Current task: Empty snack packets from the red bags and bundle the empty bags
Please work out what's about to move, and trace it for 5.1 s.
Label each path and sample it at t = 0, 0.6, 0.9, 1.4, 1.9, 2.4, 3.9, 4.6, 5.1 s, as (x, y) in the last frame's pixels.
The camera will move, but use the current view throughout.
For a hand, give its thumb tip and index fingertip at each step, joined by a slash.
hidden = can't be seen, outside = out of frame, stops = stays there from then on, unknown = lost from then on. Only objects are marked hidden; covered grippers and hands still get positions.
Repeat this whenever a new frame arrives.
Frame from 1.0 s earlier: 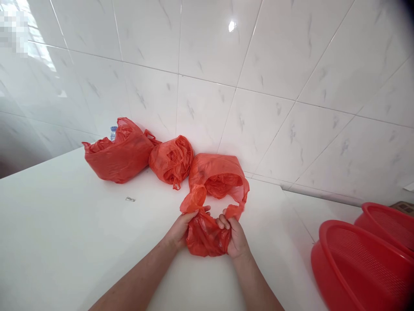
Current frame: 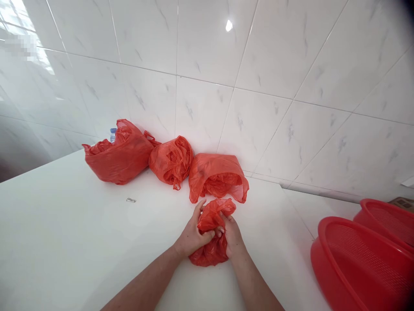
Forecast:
small red plastic bag: (211, 237) (208, 240) (208, 243) (206, 241) (210, 243) (211, 240) (211, 229) (161, 214) (121, 202)
right hand: (219, 210)/(218, 218) (231, 210)/(211, 214) (228, 212)/(214, 220) (212, 224)/(212, 214) (219, 222)/(216, 216) (222, 223)/(220, 214) (223, 218)/(220, 222) (217, 211)/(214, 201) (220, 202)/(223, 190)

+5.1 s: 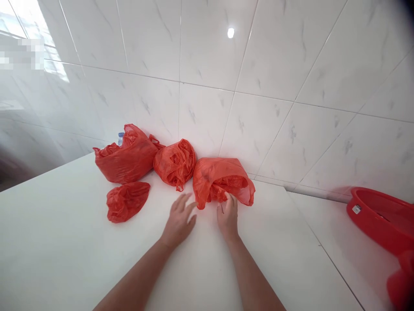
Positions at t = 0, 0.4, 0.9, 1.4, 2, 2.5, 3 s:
small red plastic bag: hidden hidden (237, 237) (236, 226) (247, 239) (234, 246) (229, 249)
left hand: (192, 214)/(197, 203) (216, 208)/(212, 187) (209, 197)/(209, 186) (225, 207)/(236, 199) (225, 193)/(238, 186) (214, 220)/(225, 217) unknown
right hand: (222, 203)/(225, 191) (229, 210)/(231, 199) (263, 252)/(262, 253) (261, 242)/(259, 244) (278, 254)/(272, 257) (262, 233)/(262, 221) (239, 244)/(236, 234)

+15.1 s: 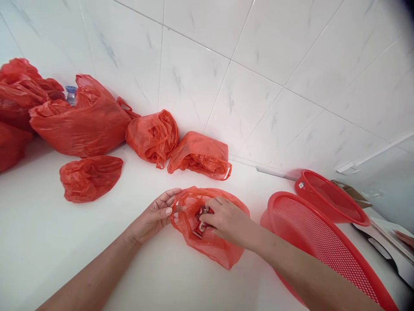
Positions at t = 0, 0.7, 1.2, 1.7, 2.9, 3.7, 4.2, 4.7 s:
small red plastic bag: (210, 225) (210, 220) (210, 221) (210, 222) (221, 195) (208, 200) (204, 202) (205, 213)
red plastic colander basket: (320, 255) (320, 255) (320, 255) (366, 270) (390, 203) stops
left hand: (173, 209)/(180, 191) (173, 206)/(179, 189) (172, 204)/(177, 189) (172, 204)/(177, 188) (211, 154)/(213, 122) unknown
right hand: (212, 223)/(204, 222) (288, 220)/(292, 226) unknown

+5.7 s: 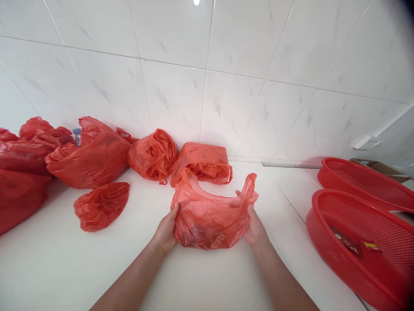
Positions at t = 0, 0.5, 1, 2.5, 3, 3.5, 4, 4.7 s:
small red plastic bag: (210, 219) (207, 223) (206, 235) (206, 247) (205, 249) (204, 248) (205, 249) (209, 243)
left hand: (181, 203)/(188, 204) (183, 205)/(192, 205) (207, 226)/(208, 221) unknown
right hand: (248, 203)/(238, 193) (238, 203)/(238, 204) (215, 211)/(220, 219) (208, 213)/(213, 229) (206, 219)/(203, 217) (207, 227)/(201, 211) (205, 227)/(203, 217) (219, 214)/(214, 212)

